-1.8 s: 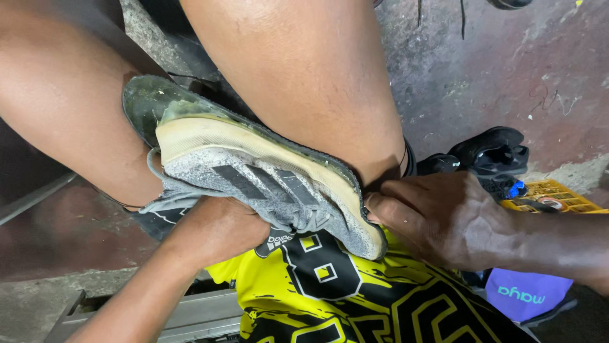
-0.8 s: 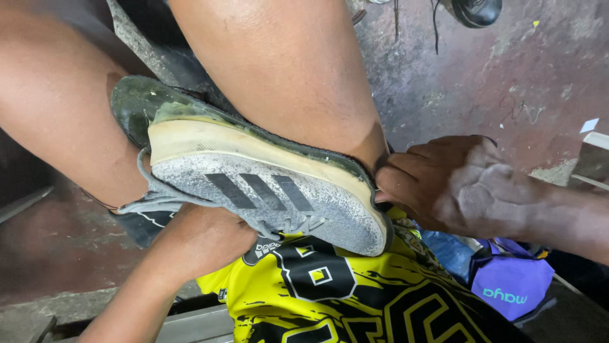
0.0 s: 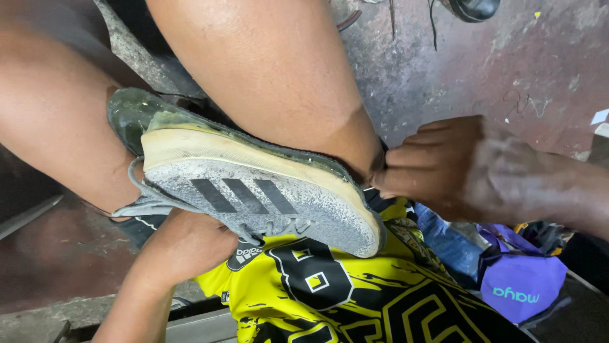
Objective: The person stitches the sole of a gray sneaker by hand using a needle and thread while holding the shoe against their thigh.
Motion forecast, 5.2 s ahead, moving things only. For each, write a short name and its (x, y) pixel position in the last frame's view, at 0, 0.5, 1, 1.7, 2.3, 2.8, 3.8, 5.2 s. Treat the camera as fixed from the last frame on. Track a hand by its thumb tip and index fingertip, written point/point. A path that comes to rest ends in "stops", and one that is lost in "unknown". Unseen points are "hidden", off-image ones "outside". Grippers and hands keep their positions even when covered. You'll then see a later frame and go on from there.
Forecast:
gray sneaker: (252, 179) (248, 177) (248, 177) (245, 190) (253, 182) (276, 166) (253, 173) (238, 201)
stitching awl: (369, 188) (378, 182) (385, 176) hidden hidden (402, 183) (504, 171) (355, 225)
black thread: hidden hidden hidden (369, 178) hidden hidden (427, 132) (379, 214)
left hand: (242, 220)/(253, 195) (236, 224)/(253, 202) (228, 228)/(246, 208) (346, 223)/(340, 189) (382, 189)/(376, 178) (392, 197)/(410, 180) (391, 212)/(388, 134) (411, 241)/(412, 143)
right hand: (396, 193)/(379, 183) (383, 194)/(359, 174) (390, 196)/(420, 163) (390, 190)/(419, 170) (385, 179)/(382, 187) (381, 227)/(373, 159) (459, 200)/(458, 194) (395, 204)/(367, 180)

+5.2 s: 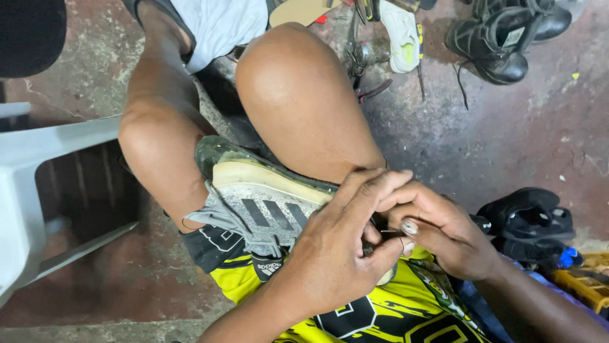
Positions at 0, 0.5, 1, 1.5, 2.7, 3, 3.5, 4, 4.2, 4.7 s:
gray sneaker: (281, 203) (283, 206) (296, 207) (283, 218) (274, 217) (292, 216) (325, 203) (281, 219) stops
stitching awl: (373, 246) (402, 213) (409, 198) (381, 211) (381, 219) (407, 220) (426, 212) (394, 219) (400, 220) (412, 226)
black thread: (390, 232) (388, 203) hidden hidden (372, 200) (394, 199) (431, 198) (384, 206) (383, 208) (379, 212)
left hand: (409, 247)/(406, 170) (218, 239)/(222, 230) (225, 257)/(226, 265) (243, 250)/(216, 274) (263, 250)/(269, 237) (226, 261)/(205, 285) (189, 266)/(190, 259) (259, 257)/(271, 237) (267, 249)/(272, 240) (271, 239)/(273, 233)
right hand: (409, 229)/(384, 207) (375, 244)/(370, 187) (374, 220)/(368, 178) (351, 236)/(345, 202) (352, 246)/(344, 209) (376, 240)/(373, 202) (401, 229)/(405, 198) (366, 244)/(360, 202) (368, 245)/(362, 203) (388, 270)/(367, 178)

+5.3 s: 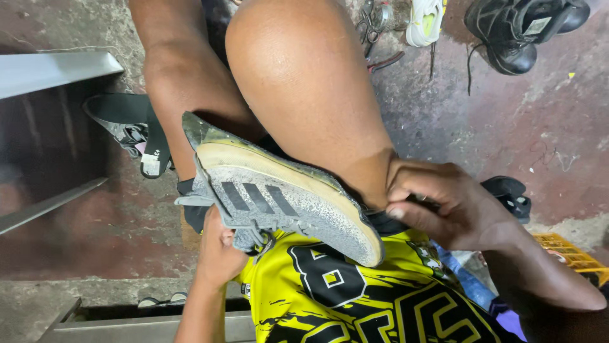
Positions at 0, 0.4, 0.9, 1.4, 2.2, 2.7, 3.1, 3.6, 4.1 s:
gray sneaker: (274, 193) (285, 188) (272, 202) (302, 219) (303, 204) (302, 200) (291, 205) (266, 198) (268, 192)
stitching awl: (419, 198) (406, 204) (387, 193) (401, 200) (384, 214) (377, 220) (373, 218) (382, 205) (378, 199)
black thread: (390, 170) (396, 147) (301, 166) (192, 188) (223, 155) (221, 151) (209, 163) (203, 168) (209, 161)
left hand: (260, 223)/(262, 205) (269, 226)/(257, 195) (243, 228)/(252, 214) (321, 220)/(314, 172) (341, 227)/(324, 193) (342, 229)/(320, 197) (336, 230)/(317, 191) (341, 231)/(320, 181) (344, 223)/(326, 177)
right hand: (390, 214)/(398, 209) (394, 214)/(400, 224) (383, 198)/(386, 213) (417, 182)/(391, 200) (405, 216)/(387, 205) (387, 221)/(362, 210) (388, 225)/(359, 207) (400, 206)/(365, 198) (381, 201)/(361, 197)

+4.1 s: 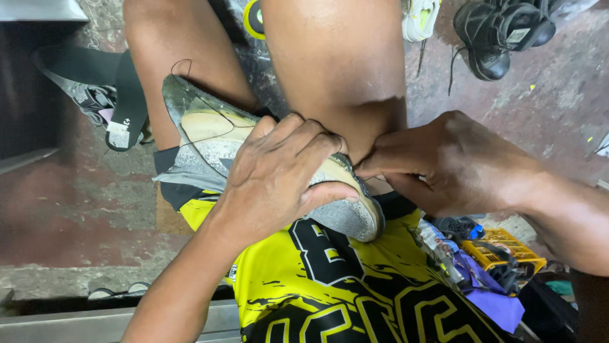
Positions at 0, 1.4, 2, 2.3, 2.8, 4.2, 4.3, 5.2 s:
gray sneaker: (271, 164) (275, 168) (282, 164) (298, 164) (289, 162) (291, 174) (305, 174) (324, 161)
stitching awl: (385, 176) (403, 179) (407, 181) (411, 186) (396, 191) hidden hidden (444, 191)
black thread: (205, 124) (158, 110) (157, 103) (197, 110) (191, 125) hidden hidden hidden
left hand: (353, 200)/(336, 150) (220, 203)/(205, 192) (198, 208)/(206, 190) (244, 219)/(274, 170) (341, 213)/(328, 182) (309, 238)/(301, 209) (257, 229)/(254, 222) (222, 148)/(211, 76)
right hand: (388, 179)/(368, 174) (409, 179)/(382, 179) (422, 186)/(383, 178) (425, 195)/(393, 184) (421, 198)/(389, 182) (416, 207)/(404, 196) (419, 203)/(407, 190) (425, 192)/(418, 186)

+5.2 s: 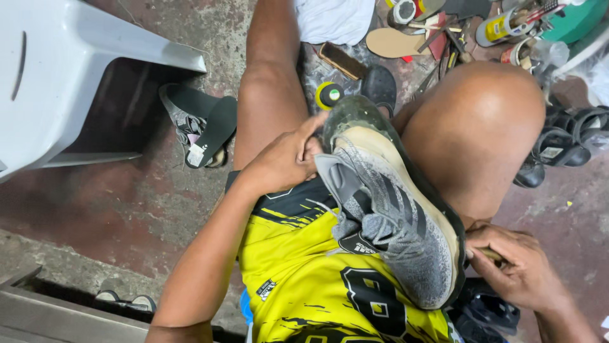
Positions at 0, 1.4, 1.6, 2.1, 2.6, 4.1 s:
gray sneaker: (395, 200) (389, 201) (384, 202) (381, 202) (375, 196) (362, 205)
stitching awl: (490, 254) (487, 246) (482, 247) (460, 251) (452, 245) hidden
black thread: hidden (276, 144) (281, 140) (293, 142) (295, 139) (299, 137)
left hand: (319, 167)/(333, 115) (326, 206)/(327, 191) (335, 210)/(336, 205) (321, 195)/(325, 194) (338, 214)/(353, 205) (328, 244)/(342, 226)
right hand: (471, 252)/(466, 244) (467, 247)/(461, 236) (464, 249)/(457, 239) (461, 253)/(453, 243) (458, 251)/(457, 244) (455, 259)/(453, 254)

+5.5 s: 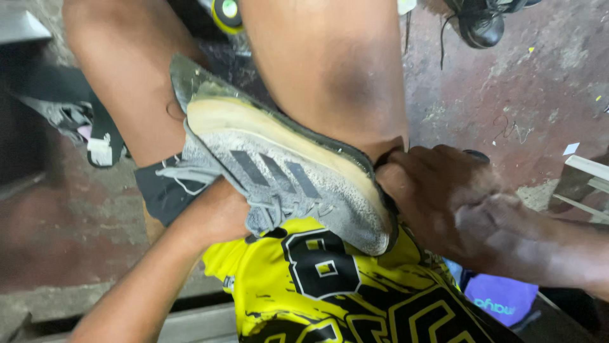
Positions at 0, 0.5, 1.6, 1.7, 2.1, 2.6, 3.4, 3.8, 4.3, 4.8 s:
gray sneaker: (284, 164) (283, 170) (280, 166) (279, 165) (285, 162) (266, 162) (284, 166) (292, 163) (284, 180) (285, 166)
stitching awl: hidden (389, 179) (445, 169) (444, 169) (455, 181) (407, 189) hidden hidden (454, 186) (413, 181)
black thread: (173, 111) (185, 109) (393, 180) (409, 177) (400, 183) (389, 190) (424, 139) (401, 157) (408, 158) (400, 172)
left hand: (281, 209)/(290, 184) (270, 213)/(280, 187) (419, 217)/(407, 179) (421, 195)/(408, 174) (418, 185)/(428, 164) (386, 210)/(398, 178) (426, 226)/(432, 116) (447, 211)/(453, 90) (185, 207)/(198, 199) (228, 212)/(215, 222)
right hand: (397, 201)/(392, 183) (393, 195)/(419, 175) (412, 185)/(460, 168) (408, 184)/(459, 168) (438, 230)/(407, 170) (378, 235)/(380, 196) (490, 81)/(489, 88) (434, 189)/(419, 168) (436, 217)/(411, 154) (370, 208)/(367, 157)

